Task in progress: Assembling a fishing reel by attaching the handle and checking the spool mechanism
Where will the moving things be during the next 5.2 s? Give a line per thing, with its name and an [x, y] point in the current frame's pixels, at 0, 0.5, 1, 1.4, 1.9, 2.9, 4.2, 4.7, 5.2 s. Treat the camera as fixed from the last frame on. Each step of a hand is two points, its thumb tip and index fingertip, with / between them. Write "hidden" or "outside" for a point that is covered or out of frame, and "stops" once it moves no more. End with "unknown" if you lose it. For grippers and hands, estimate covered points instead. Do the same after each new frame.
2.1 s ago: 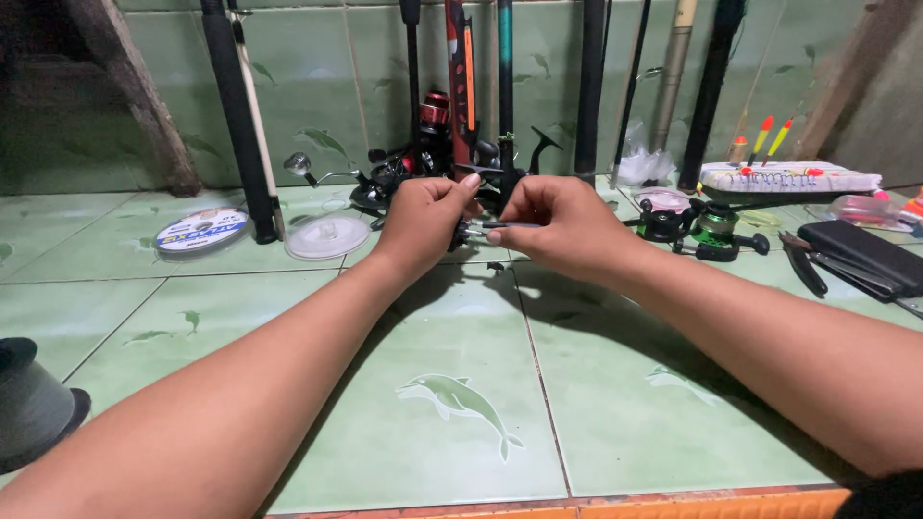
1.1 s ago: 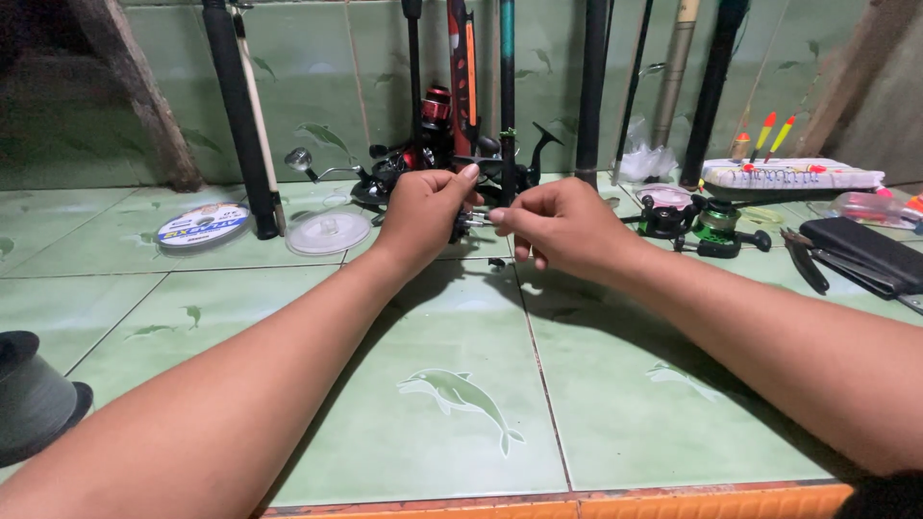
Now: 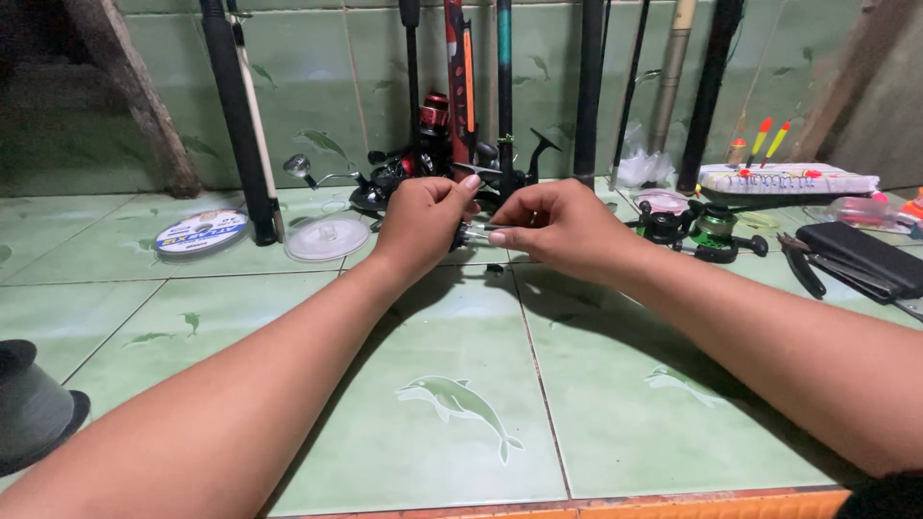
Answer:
black fishing reel body: [463, 231] [471, 232] [463, 227] [439, 203] [429, 204] [428, 207] [430, 230] [486, 239] [486, 239]
thin black screwdriver: [499, 228] hidden hidden hidden hidden hidden hidden [575, 261] [575, 261]
small black reel part: [493, 268] [493, 268] [493, 268] [493, 268] [493, 268] [493, 268] [492, 245] [566, 178] [652, 131]
silver pinion gear shaft: [477, 235] [470, 223] [461, 209] [453, 197] [438, 198] [440, 196] hidden hidden hidden
left hand: [470, 181]/[475, 213] [475, 186]/[480, 212] [473, 176]/[474, 209] [428, 134]/[449, 187] [408, 126]/[435, 187] [415, 141]/[436, 188] [453, 184]/[445, 229] [501, 175]/[498, 172] [629, 140]/[633, 131]
right hand: [500, 242]/[495, 232] [492, 237]/[485, 232] [503, 213]/[496, 215] [525, 187]/[515, 188] [509, 213]/[500, 214] [538, 241]/[518, 227] [503, 251]/[500, 249] [573, 193]/[568, 168] [653, 150]/[657, 104]

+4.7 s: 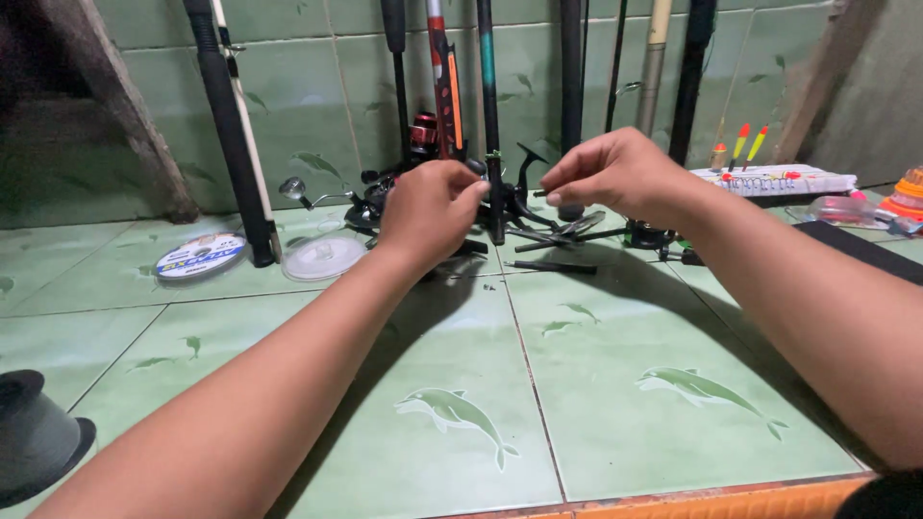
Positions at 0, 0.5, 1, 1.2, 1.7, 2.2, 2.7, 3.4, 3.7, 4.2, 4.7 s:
small black reel part: [541, 193] [617, 147] [676, 187] [683, 206] hidden hidden hidden hidden hidden hidden hidden
left hand: [481, 193]/[478, 191] [599, 155]/[602, 147] [655, 189]/[658, 192] [661, 203]/[661, 209] [658, 192]/[666, 198] [555, 172]/[560, 166] [475, 233]/[482, 228] [481, 239]/[486, 234] [493, 233]/[499, 227] [503, 228]/[509, 217] [499, 218]/[501, 210]
right hand: [550, 207]/[543, 184] [621, 164]/[622, 122] [690, 197]/[688, 183] [692, 218]/[690, 208] [691, 225]/[686, 219] [645, 176]/[645, 172] [533, 281]/[527, 272] [515, 244]/[511, 236] [513, 236]/[508, 222] [508, 223]/[513, 212] [507, 228]/[509, 211]

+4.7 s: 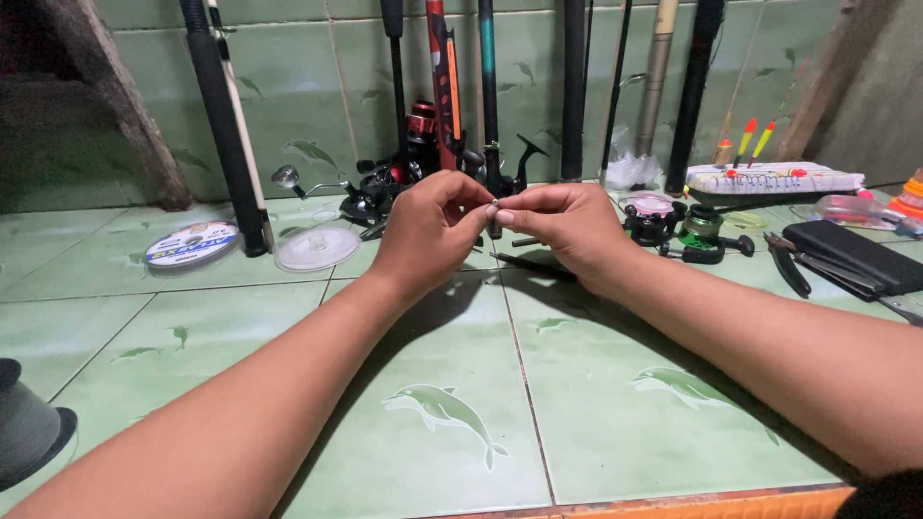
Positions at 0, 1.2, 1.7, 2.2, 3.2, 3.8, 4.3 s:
left hand: [489, 211]/[491, 202] [488, 207]/[493, 189] [503, 206]/[510, 185] [614, 168]/[617, 162] [607, 178]/[616, 178] [458, 219]/[471, 212] [486, 229]/[486, 211]
right hand: [496, 221]/[499, 203] [515, 216]/[502, 194] [519, 199]/[512, 199] [645, 159]/[644, 158] [656, 169]/[647, 165] [487, 285]/[483, 281] [500, 216]/[505, 221]

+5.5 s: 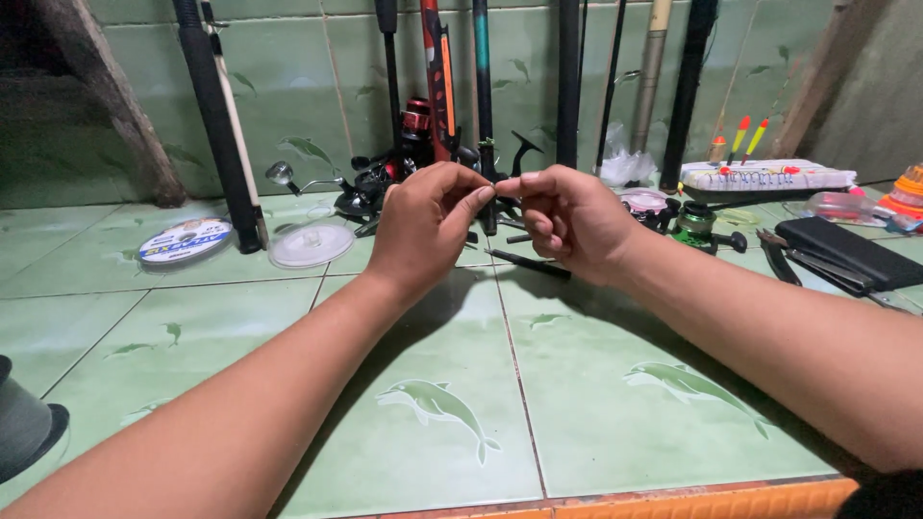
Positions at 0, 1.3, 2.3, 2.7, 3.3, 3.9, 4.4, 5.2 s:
left hand: [488, 192]/[488, 191] [488, 184]/[497, 173] [529, 181]/[529, 173] [634, 153]/[639, 155] [644, 179]/[639, 187] [473, 189]/[482, 186] [453, 203]/[462, 200] [487, 198]/[494, 198]
right hand: [530, 173]/[505, 187] [532, 172]/[499, 181] [547, 166]/[548, 171] [674, 134]/[677, 139] [658, 210]/[666, 210] [521, 241]/[514, 241] [486, 263]/[486, 266] [496, 203]/[498, 196]

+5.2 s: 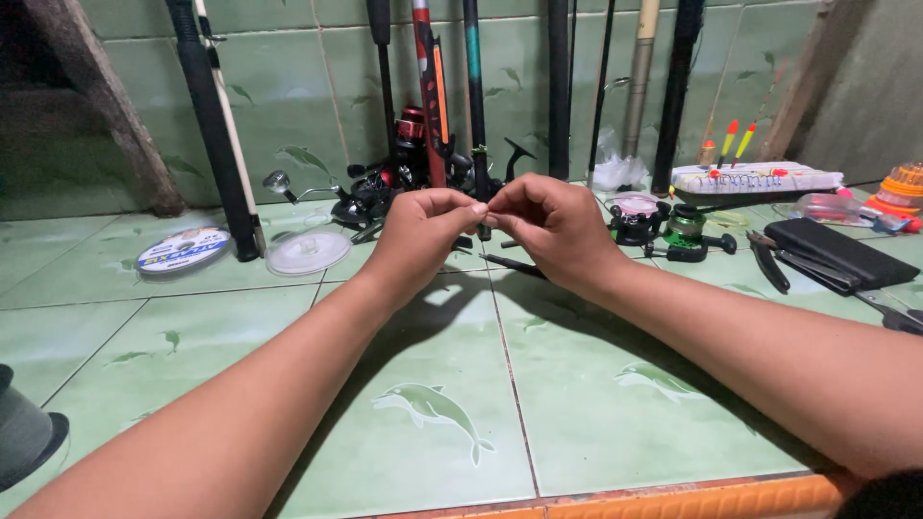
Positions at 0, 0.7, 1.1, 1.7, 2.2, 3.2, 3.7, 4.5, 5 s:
black fishing reel body: hidden hidden hidden hidden hidden [459, 243] [459, 243] [435, 235] [457, 247]
thin black screwdriver: [518, 267] [518, 267] [518, 267] [518, 267] [518, 267] [518, 267] [495, 263] [524, 265] [524, 265]
silver pinion gear shaft: hidden hidden hidden hidden hidden hidden [436, 270] [460, 256] [474, 247]
left hand: [483, 211]/[489, 210] [482, 206]/[489, 191] [485, 208]/[495, 192] [487, 200]/[494, 187] [588, 171]/[592, 164] [544, 154]/[552, 143] [413, 213]/[419, 207] [441, 207]/[454, 221] [459, 208]/[466, 216]
right hand: [491, 217]/[493, 210] [505, 202]/[496, 208] [505, 204]/[496, 209] [508, 198]/[504, 198] [633, 174]/[635, 173] [640, 174]/[639, 179] [519, 267]/[518, 266] [496, 254]/[494, 242] [490, 259]/[483, 245]

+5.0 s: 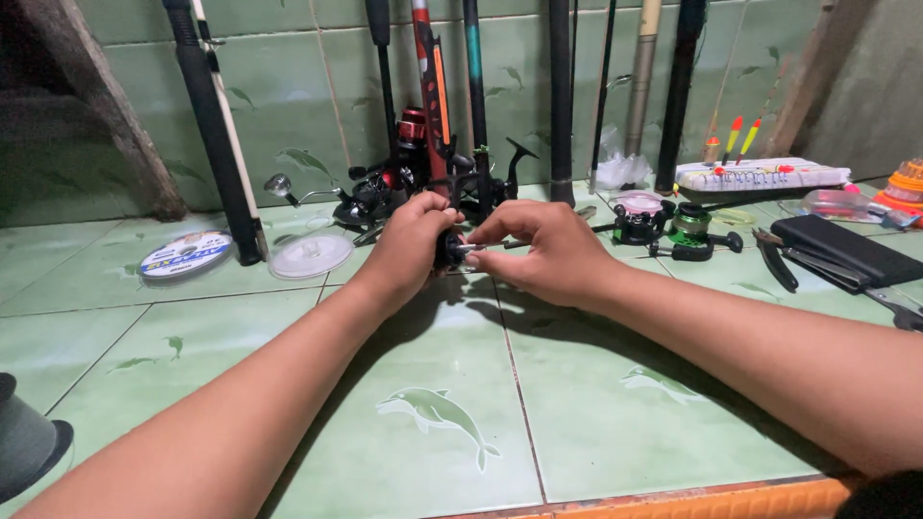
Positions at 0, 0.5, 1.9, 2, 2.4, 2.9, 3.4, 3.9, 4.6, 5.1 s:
black fishing reel body: [448, 248] [452, 248] [408, 238] [413, 242] [430, 261] [450, 257] stops
silver pinion gear shaft: [467, 248] [470, 246] [490, 216] [493, 210] [494, 206] [485, 215] [481, 219] [481, 224] [466, 213] [468, 220]
small metal bearing: hidden hidden [483, 216] [487, 210] [488, 206] [483, 215] [484, 219] [487, 224] [506, 224] [504, 228]
left hand: [451, 208]/[459, 217] [461, 202]/[458, 217] [412, 190]/[422, 209] [426, 202]/[434, 217] [442, 236]/[444, 240] [463, 219]/[468, 203] [467, 223]/[470, 215] [468, 227]/[473, 220] [448, 213]/[456, 209] [448, 219]/[455, 215]
right hand: [482, 260]/[474, 246] [485, 251]/[477, 248] [504, 217]/[500, 212] [507, 213]/[503, 209] [509, 211]/[504, 204] [503, 218]/[499, 211] [498, 222]/[496, 216] [493, 231]/[490, 220] [503, 236]/[502, 218] [508, 239]/[501, 222]

